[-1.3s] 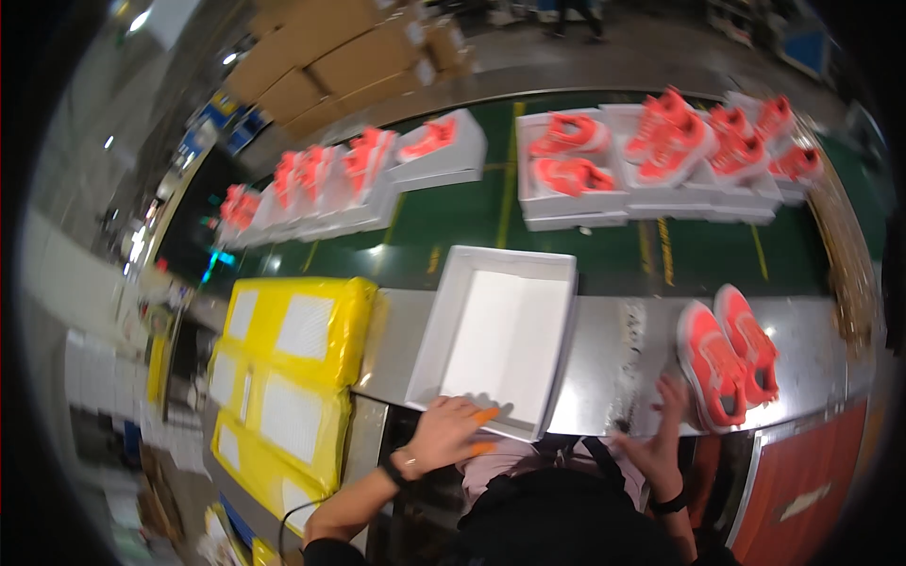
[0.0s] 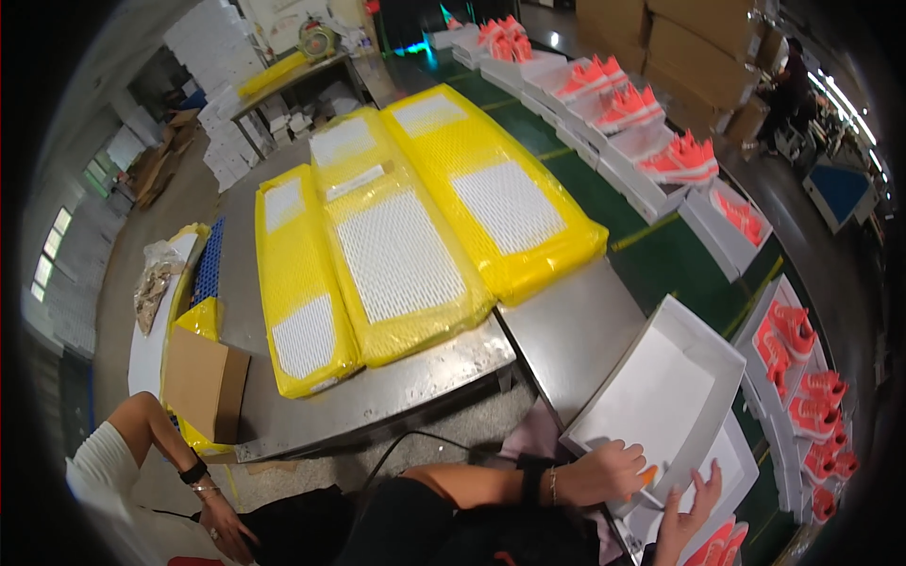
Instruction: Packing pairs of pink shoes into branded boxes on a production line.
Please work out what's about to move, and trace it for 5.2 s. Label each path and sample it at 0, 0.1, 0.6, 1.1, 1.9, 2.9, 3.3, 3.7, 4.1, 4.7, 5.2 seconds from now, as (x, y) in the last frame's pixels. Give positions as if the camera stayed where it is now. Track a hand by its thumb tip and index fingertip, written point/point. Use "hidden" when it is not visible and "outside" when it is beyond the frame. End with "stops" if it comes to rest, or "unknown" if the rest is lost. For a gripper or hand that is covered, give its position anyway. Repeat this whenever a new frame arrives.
white tissue paper sheet: (396, 255) (396, 255) (398, 271) (577, 383) (683, 417) (641, 405) (630, 371) (648, 328) (700, 402) (691, 435) (742, 429)
pink sneaker: (733, 546) (733, 546) (733, 546) (733, 546) (733, 546) outside (726, 418) (650, 404) (654, 410) hidden hidden
pink sneaker: (711, 545) (711, 545) (711, 545) (711, 545) (711, 545) (711, 545) (711, 545) (711, 545) (711, 545) (700, 565) (748, 481)
left hand: (629, 491)/(632, 481) (622, 485)/(632, 463) (404, 262)/(397, 265) (536, 355)/(548, 344) (496, 257)/(499, 256) (500, 263)/(497, 265) (501, 259)/(502, 255) (589, 373)/(606, 361) (639, 393)/(659, 372) (643, 443)/(677, 401) (708, 519)/(756, 500)
right hand: (677, 498)/(708, 476) (650, 483)/(663, 465) (654, 498)/(667, 472) (658, 477)/(670, 452) (738, 517)/(727, 519) outside (724, 422)/(718, 404) (656, 415)/(656, 407) (665, 457)/(696, 424) outside (711, 555)/(733, 552)

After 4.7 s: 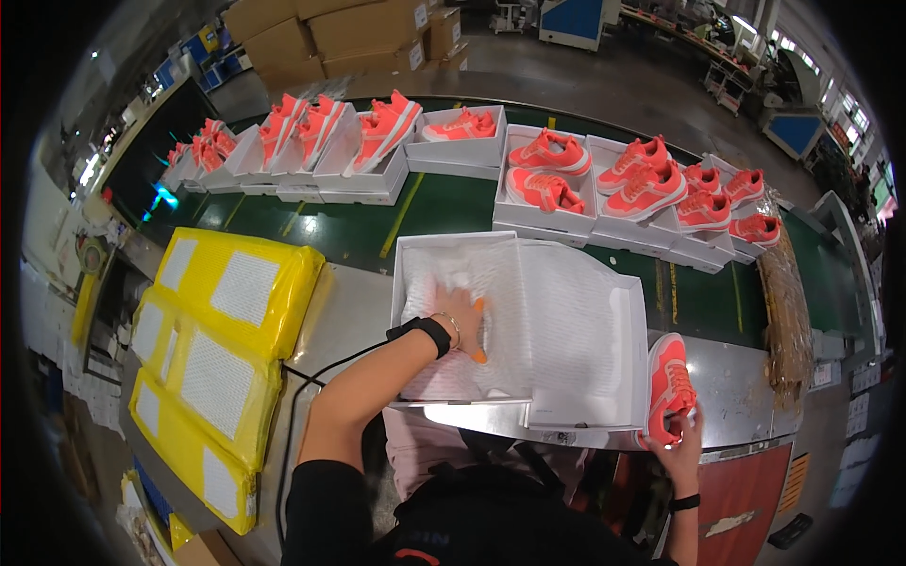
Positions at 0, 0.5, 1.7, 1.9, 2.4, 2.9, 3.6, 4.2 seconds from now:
white GEOX box lid: (587, 357) (587, 357) (587, 357) (587, 357) (587, 334) (684, 333) (463, 304) (460, 289)
white tissue paper sheet: (510, 318) (490, 292) (470, 317) (485, 332) (464, 311) (490, 325) hidden hidden
pink sneaker: (670, 389) (573, 319) hidden hidden hidden hidden hidden hidden
left hand: (479, 358)/(480, 302) (558, 383)/(594, 327) (461, 328)/(477, 291) (474, 331)/(491, 297) (485, 326)/(488, 304) (510, 326)/(502, 259) (385, 318)/(380, 292) (405, 287)/(397, 264)
right hand: (657, 435)/(679, 424) (614, 404)/(637, 384) (461, 431)/(455, 391) (546, 379)/(543, 362) (523, 430)/(529, 365) (683, 405)/(680, 358) (502, 321)/(515, 296) (511, 269)/(518, 244)

